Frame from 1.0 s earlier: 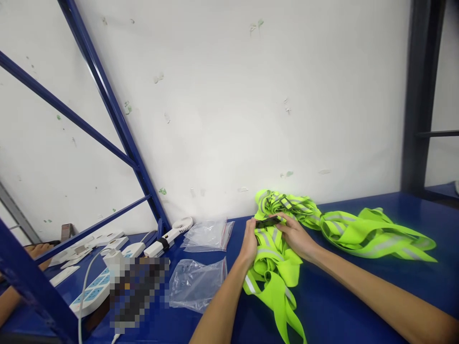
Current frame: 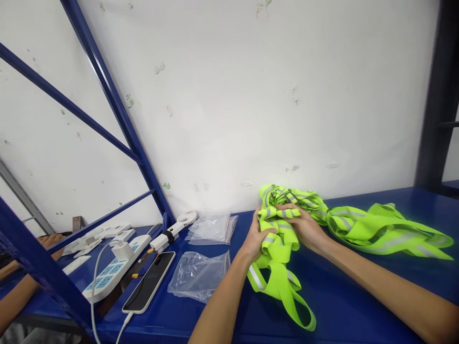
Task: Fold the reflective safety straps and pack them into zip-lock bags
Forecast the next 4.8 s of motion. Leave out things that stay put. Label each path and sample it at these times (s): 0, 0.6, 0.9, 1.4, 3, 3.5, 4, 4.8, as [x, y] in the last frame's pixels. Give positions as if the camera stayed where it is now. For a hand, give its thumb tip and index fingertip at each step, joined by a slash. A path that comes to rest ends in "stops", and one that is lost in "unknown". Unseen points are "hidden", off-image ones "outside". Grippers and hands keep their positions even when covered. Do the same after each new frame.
neon reflective safety strap: [278, 244] [278, 249] [278, 243] [275, 241] [276, 224] [283, 221] [283, 219] [273, 223]
left hand: [275, 229]/[262, 207] [278, 228]/[267, 211] [278, 226]/[269, 210] [267, 216]/[261, 205] [270, 218]/[266, 210] [293, 244]/[288, 242] [293, 241]/[285, 243] [266, 220]/[269, 226]
right hand: [282, 216]/[278, 208] [287, 225]/[278, 203] [286, 225]/[277, 201] [278, 223]/[275, 212] [283, 214]/[284, 207] [287, 207]/[292, 199] [296, 207]/[294, 196] [280, 221]/[272, 214]

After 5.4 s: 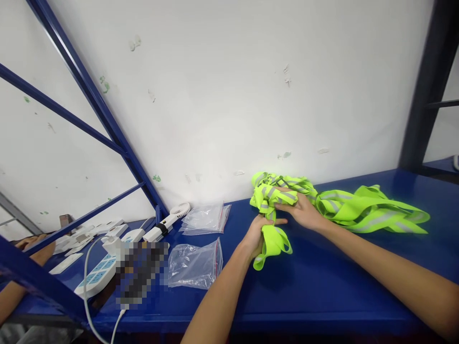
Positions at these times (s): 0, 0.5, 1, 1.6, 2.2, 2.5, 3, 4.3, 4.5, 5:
neon reflective safety strap: [268, 208] [267, 209] [266, 216] [271, 215] [265, 212] [264, 212] [268, 217] [257, 224] [248, 230] [258, 227]
clear zip-lock bag: [194, 265] [194, 265] [194, 265] [194, 265] [194, 265] [194, 265] [194, 265] [185, 265] [189, 250] [213, 225]
left hand: [274, 223]/[276, 213] [260, 217]/[274, 214] [269, 213]/[273, 213] [270, 211]/[277, 210] [269, 218]/[268, 211] [260, 216]/[256, 212] [273, 222]/[265, 212] [224, 269]/[216, 241] [221, 243]/[219, 231] [243, 221]/[246, 209]
right hand: [273, 206]/[268, 192] [277, 201]/[273, 191] [283, 218]/[263, 208] [275, 210]/[267, 205] [285, 214]/[266, 199] [285, 212]/[264, 203] [277, 229]/[263, 209] [261, 225]/[256, 210] [250, 223]/[246, 215] [253, 223]/[251, 213]

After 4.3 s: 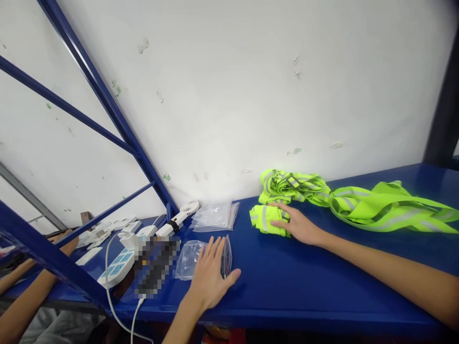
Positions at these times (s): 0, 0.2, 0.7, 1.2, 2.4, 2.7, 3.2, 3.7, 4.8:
neon reflective safety strap: [268, 220] [258, 226] [269, 223] [269, 223] [243, 242] [246, 243] [248, 242] stops
clear zip-lock bag: [198, 258] [201, 243] [224, 220] [231, 226] [252, 238] [254, 239] [255, 236] stops
left hand: [235, 263]/[227, 236] [232, 238]/[230, 227] [254, 217]/[256, 205] [270, 240]/[258, 206] [258, 213]/[262, 212] [259, 213]/[260, 224] [258, 209]/[260, 214] [258, 207]/[260, 211] [261, 211]/[264, 216]
right hand: [272, 222]/[267, 206] [261, 219]/[256, 211] [264, 219]/[261, 209] [266, 217]/[262, 208] [263, 224]/[261, 233] [263, 225]/[259, 220] [263, 225]/[269, 229] stops

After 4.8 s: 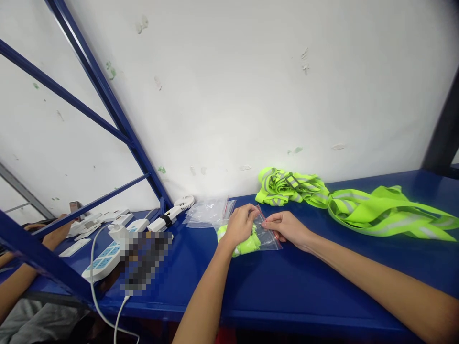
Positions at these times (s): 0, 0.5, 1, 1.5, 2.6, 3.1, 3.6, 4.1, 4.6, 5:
neon reflective safety strap: [245, 243] [248, 244] [244, 241] [235, 233] [218, 193] [220, 198] stops
clear zip-lock bag: [252, 236] [255, 240] [252, 235] [239, 225] [222, 192] [223, 199] stops
neon reflective safety strap: [278, 185] [278, 185] [278, 185] [278, 185] [278, 185] [278, 185] [278, 185] [278, 185] [271, 185] [266, 199]
stack of clear zip-lock bags: [208, 213] [208, 213] [208, 213] [208, 213] [203, 226] [202, 224] [205, 227] [203, 231] stops
left hand: [257, 211]/[260, 216] [261, 213]/[263, 218] [254, 207]/[256, 214] [236, 200]/[239, 207] [223, 233]/[220, 222] [228, 209]/[228, 208] [225, 210]/[226, 209] [226, 207]/[230, 207] [247, 211]/[251, 200] [261, 223]/[252, 194]
right hand: [261, 224]/[266, 230] [260, 218]/[262, 222] [261, 222]/[264, 228] [260, 226]/[265, 234] [240, 190]/[237, 193] [266, 211]/[258, 212] [269, 210]/[280, 220] [291, 183]/[291, 168] [284, 180]/[288, 177] [283, 179]/[286, 181]

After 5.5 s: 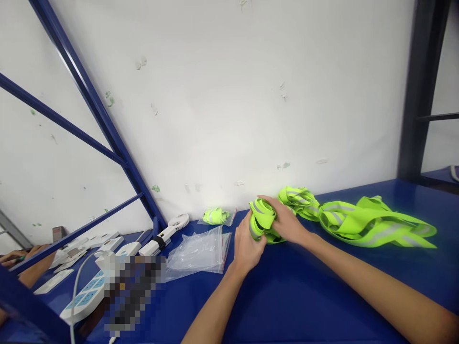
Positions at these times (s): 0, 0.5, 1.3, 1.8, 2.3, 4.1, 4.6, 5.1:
neon reflective safety strap: [264, 220] [264, 229] [267, 237] [271, 243] [269, 242] [271, 252] [276, 249] [271, 242]
left hand: [262, 234]/[254, 209] [246, 222]/[231, 209] [238, 218]/[242, 234] [233, 219]/[241, 230] [253, 230]/[244, 216] [245, 214]/[240, 214] [251, 215]/[240, 199] [250, 215]/[250, 209]
right hand: [267, 217]/[259, 197] [262, 216]/[268, 215] [271, 215]/[258, 198] [260, 227]/[257, 221] [267, 209]/[265, 214] [259, 216]/[255, 213] [270, 211]/[267, 196] [269, 216]/[268, 214]

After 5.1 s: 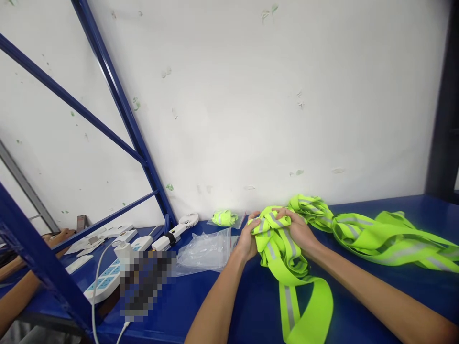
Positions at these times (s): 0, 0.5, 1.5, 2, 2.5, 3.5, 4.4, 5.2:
neon reflective safety strap: [280, 248] [272, 246] [273, 242] [262, 234] [272, 238] [273, 231] [272, 226] [269, 230]
left hand: [260, 219]/[260, 213] [261, 219]/[254, 211] [251, 218]/[267, 217] [259, 220]/[278, 224] unknown
right hand: [279, 221]/[278, 220] [274, 215]/[262, 220] [275, 224]/[271, 211] [276, 231]/[272, 222] [274, 225]/[270, 213] [275, 228]/[276, 214] [281, 229]/[276, 214] [285, 234]/[271, 225]

